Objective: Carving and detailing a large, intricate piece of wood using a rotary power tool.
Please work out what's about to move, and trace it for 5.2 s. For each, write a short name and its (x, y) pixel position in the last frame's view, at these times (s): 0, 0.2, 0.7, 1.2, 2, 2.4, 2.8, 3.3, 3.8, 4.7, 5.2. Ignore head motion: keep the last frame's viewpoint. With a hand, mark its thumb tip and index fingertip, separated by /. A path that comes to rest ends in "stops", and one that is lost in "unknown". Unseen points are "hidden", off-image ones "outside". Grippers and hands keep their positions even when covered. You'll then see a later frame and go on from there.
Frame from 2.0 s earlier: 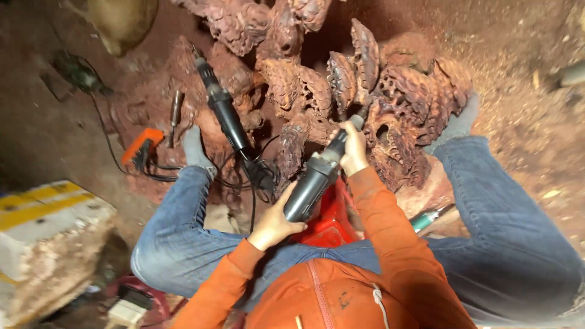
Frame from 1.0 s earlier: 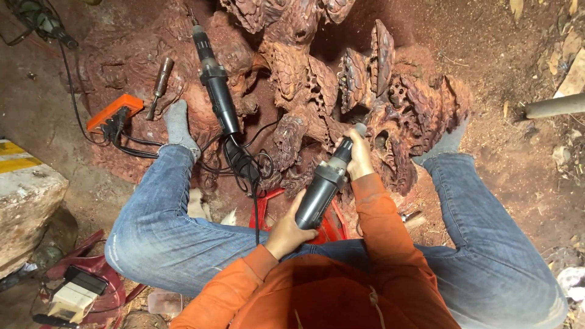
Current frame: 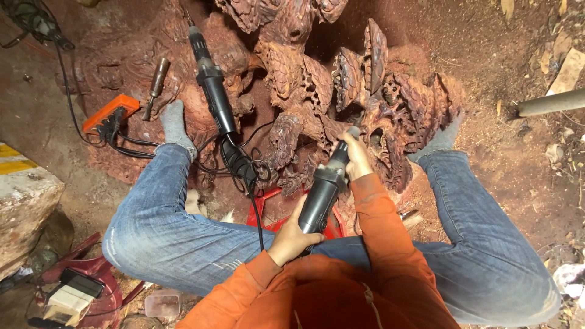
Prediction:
black rotary die grinder: (327, 181) (329, 179) (328, 181) (327, 181) (331, 177) (334, 176) (335, 178) (334, 176) (332, 176) (333, 168) (326, 162)
left hand: (330, 237)/(313, 193) (329, 237)/(313, 192) (328, 237)/(311, 192) (329, 237)/(311, 193) (336, 235)/(316, 191) (341, 235)/(320, 190) (349, 236)/(325, 193) (346, 236)/(322, 192) (346, 235)/(322, 191) (331, 225)/(317, 176) (322, 218)/(309, 172)
right hand: (340, 133)/(343, 135) (345, 132)/(348, 136) (341, 132)/(344, 133) (340, 133)/(343, 135) (341, 129)/(344, 133) (344, 126)/(347, 131) (341, 128)/(345, 134) (340, 126)/(344, 132) (339, 123)/(343, 130) (353, 119)/(351, 125) (347, 114)/(345, 120)

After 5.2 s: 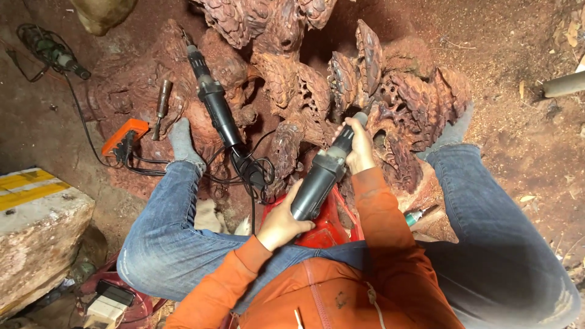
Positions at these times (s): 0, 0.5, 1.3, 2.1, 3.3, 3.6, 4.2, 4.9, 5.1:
black rotary die grinder: (326, 167) (327, 168) (323, 173) (329, 185) (330, 184) (328, 183) (321, 181) stops
left hand: (323, 225)/(308, 179) (326, 225)/(310, 179) (323, 233)/(307, 186) (333, 242)/(314, 198) (336, 245)/(317, 198) (329, 243)/(312, 196) (319, 241)/(306, 192) (308, 241)/(299, 192) (307, 241)/(299, 192)
right hand: (346, 118)/(344, 123) (345, 116)/(342, 122) (341, 123)/(341, 129) (341, 135)/(345, 138) stops

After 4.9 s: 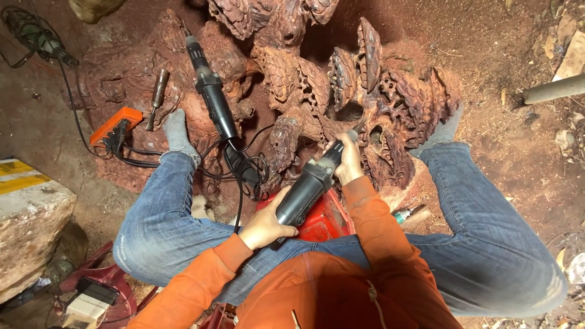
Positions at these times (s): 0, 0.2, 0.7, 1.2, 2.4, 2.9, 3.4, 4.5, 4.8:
black rotary die grinder: (315, 178) (317, 178) (322, 175) (323, 174) (327, 178) (327, 177) (326, 179) (330, 165) (334, 164)
left hand: (307, 234)/(297, 186) (306, 234)/(298, 186) (312, 230)/(303, 183) (314, 230)/(304, 184) (329, 235)/(311, 191) (330, 234)/(313, 190) (335, 234)/(314, 191) (327, 223)/(312, 179) (334, 221)/(316, 177)
right hand: (336, 134)/(342, 137) (339, 134)/(344, 137) (343, 129)/(347, 133) (343, 129)/(345, 134) (339, 130)/(342, 135) (339, 129)/(342, 134) (335, 129)/(340, 134) (335, 113)/(335, 120) (340, 111)/(340, 114)

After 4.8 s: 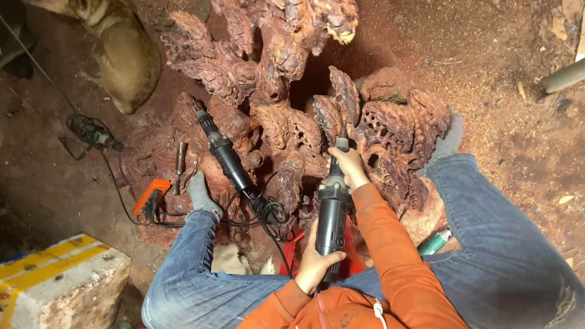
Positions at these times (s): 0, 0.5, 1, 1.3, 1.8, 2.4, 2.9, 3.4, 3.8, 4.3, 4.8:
black rotary die grinder: (334, 200) (342, 197) (356, 190) (355, 195) (345, 199) (351, 196) (326, 206) (315, 200) (318, 189) stops
left hand: (341, 258)/(319, 216) (357, 255)/(328, 214) (387, 253)/(349, 209) (383, 260)/(344, 216) (363, 266)/(332, 218) (366, 252)/(339, 211) (338, 266)/(315, 221) (332, 252)/(307, 214) (331, 245)/(311, 208) (329, 239)/(311, 205) (327, 244)/(309, 207)
right hand: (331, 150)/(332, 151) (334, 149)/(336, 148) (338, 145)/(338, 144) (338, 150)/(347, 141) (330, 150)/(334, 147) (345, 143)/(355, 138) (325, 148)/(336, 150) (306, 145)/(315, 146) (313, 137)/(321, 139) (317, 136)/(325, 140) (321, 138)/(326, 141)

